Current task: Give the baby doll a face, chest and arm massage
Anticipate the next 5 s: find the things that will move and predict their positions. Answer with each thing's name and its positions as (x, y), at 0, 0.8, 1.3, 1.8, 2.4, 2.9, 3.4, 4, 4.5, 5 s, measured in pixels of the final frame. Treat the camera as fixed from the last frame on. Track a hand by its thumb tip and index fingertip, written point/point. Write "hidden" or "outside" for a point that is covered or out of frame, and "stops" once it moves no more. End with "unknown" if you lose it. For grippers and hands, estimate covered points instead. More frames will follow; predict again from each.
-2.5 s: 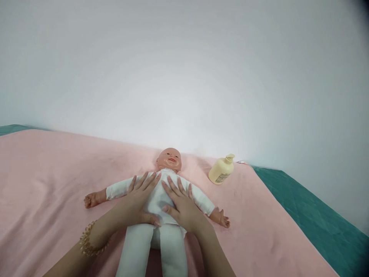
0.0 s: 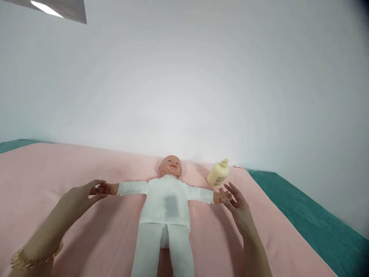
left hand: (103, 189)/(106, 188) (146, 196)/(151, 187) (160, 209)/(166, 201) (161, 213)/(169, 205) (151, 201)/(155, 193) (108, 185)/(106, 181) (103, 194)/(98, 204) (123, 183)/(121, 174) (162, 214)/(168, 201) (162, 214)/(169, 205)
right hand: (222, 196)/(228, 182) (202, 201)/(204, 185) (183, 213)/(182, 200) (177, 218)/(173, 210) (194, 206)/(194, 197) (223, 194)/(221, 196) (215, 199)/(220, 208) (213, 195)/(218, 186) (182, 215)/(176, 204) (181, 216)/(171, 207)

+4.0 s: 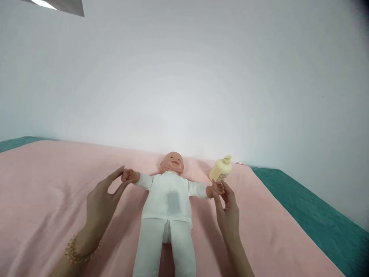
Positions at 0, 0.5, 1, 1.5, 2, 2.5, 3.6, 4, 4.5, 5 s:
left hand: (125, 179)/(123, 170) (164, 210)/(170, 198) (164, 210)/(171, 202) (163, 207)/(170, 201) (119, 177)/(118, 169) (107, 193)/(104, 199) (155, 201)/(161, 196) (161, 211)/(172, 211) (164, 212)/(173, 210) (161, 208)/(169, 206)
right hand: (216, 192)/(220, 182) (185, 212)/(178, 201) (183, 212)/(173, 203) (187, 211)/(180, 199) (223, 191)/(228, 187) (216, 198)/(223, 202) (205, 203)/(205, 191) (182, 215)/(176, 207) (181, 216)/(173, 206) (187, 211)/(180, 202)

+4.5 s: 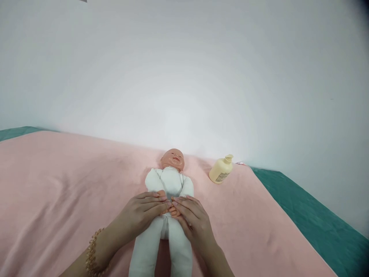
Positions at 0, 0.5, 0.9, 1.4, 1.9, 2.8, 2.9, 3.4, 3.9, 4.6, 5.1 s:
left hand: (162, 208)/(171, 207) (159, 204)/(167, 202) (129, 175)/(126, 167) unknown
right hand: (179, 213)/(172, 203) (186, 209)/(179, 199) (219, 190)/(223, 183) (220, 195)/(221, 200) (217, 195)/(222, 200) (200, 206)/(195, 195) (190, 211)/(183, 203) (181, 215)/(175, 204) (182, 212)/(172, 202) (221, 190)/(226, 185) (216, 195)/(219, 203)

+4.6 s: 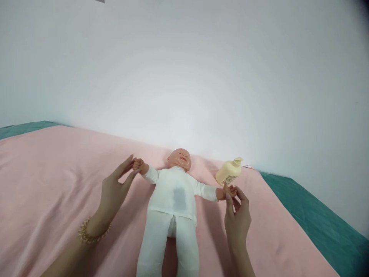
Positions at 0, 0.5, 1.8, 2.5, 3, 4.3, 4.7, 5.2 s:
left hand: (136, 169)/(130, 156) (123, 170)/(125, 175) (164, 196)/(173, 187) (166, 200)/(179, 196) (155, 186)/(159, 178) (117, 181)/(113, 184) (127, 168)/(123, 159) (167, 199)/(178, 196)
right hand: (230, 194)/(235, 188) (223, 198)/(226, 206) (200, 210)/(197, 203) (190, 214)/(180, 207) (212, 202)/(215, 192) (229, 194)/(230, 195) (220, 197)/(227, 189) (195, 212)/(189, 205)

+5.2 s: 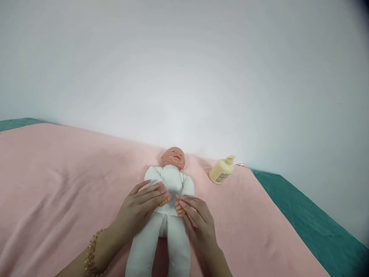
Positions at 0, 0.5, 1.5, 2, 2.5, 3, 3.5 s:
left hand: (158, 198)/(169, 195) (159, 201)/(171, 197) (123, 168)/(120, 158) (108, 178)/(107, 182) (110, 176)/(108, 174) (139, 178)/(142, 171) (160, 201)/(169, 196)
right hand: (187, 211)/(180, 204) (182, 212)/(171, 205) (224, 193)/(232, 186) unknown

